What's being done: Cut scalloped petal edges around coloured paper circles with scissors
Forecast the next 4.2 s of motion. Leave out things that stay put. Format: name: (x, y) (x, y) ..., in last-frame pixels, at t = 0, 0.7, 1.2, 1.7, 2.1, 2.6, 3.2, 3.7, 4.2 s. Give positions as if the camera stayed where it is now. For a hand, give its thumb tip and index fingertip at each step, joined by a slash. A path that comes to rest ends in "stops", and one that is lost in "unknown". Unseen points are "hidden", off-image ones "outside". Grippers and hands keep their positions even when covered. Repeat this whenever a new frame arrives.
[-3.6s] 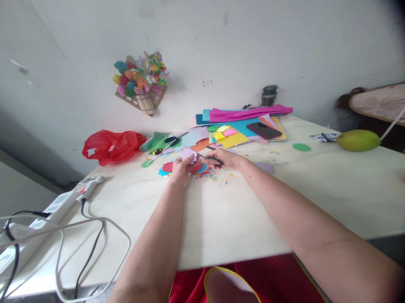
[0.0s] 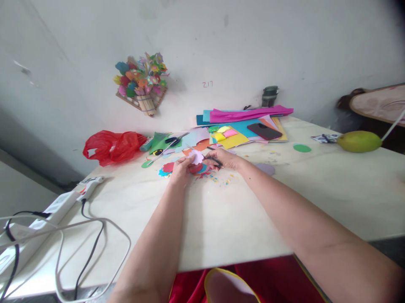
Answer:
lilac scalloped paper circle: (196, 157) (195, 158) (202, 166) (199, 162) (194, 158) stops
black-handled scissors: (208, 158) (207, 156) (208, 146) (207, 148) (207, 151) (206, 155) stops
left hand: (195, 156)/(194, 158) (196, 156)/(195, 157) (204, 163)/(200, 167) (200, 159)/(196, 163) (195, 155)/(191, 157) (194, 154)/(189, 158) stops
right hand: (202, 165)/(204, 164) (202, 162)/(205, 163) (204, 157)/(204, 150) (204, 159)/(203, 151) (202, 159)/(205, 158) (201, 158)/(204, 163) stops

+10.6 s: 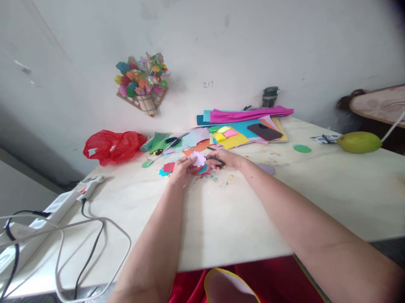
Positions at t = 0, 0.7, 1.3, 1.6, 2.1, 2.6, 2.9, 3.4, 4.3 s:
black-handled scissors: (208, 159) (209, 159) (209, 159) (209, 149) (209, 148) (205, 154) (205, 158) stops
right hand: (204, 164)/(208, 165) (204, 164)/(208, 164) (203, 165)/(208, 164) (205, 160)/(206, 154) (207, 158)/(206, 152) (203, 163)/(204, 161) (201, 161)/(206, 166) stops

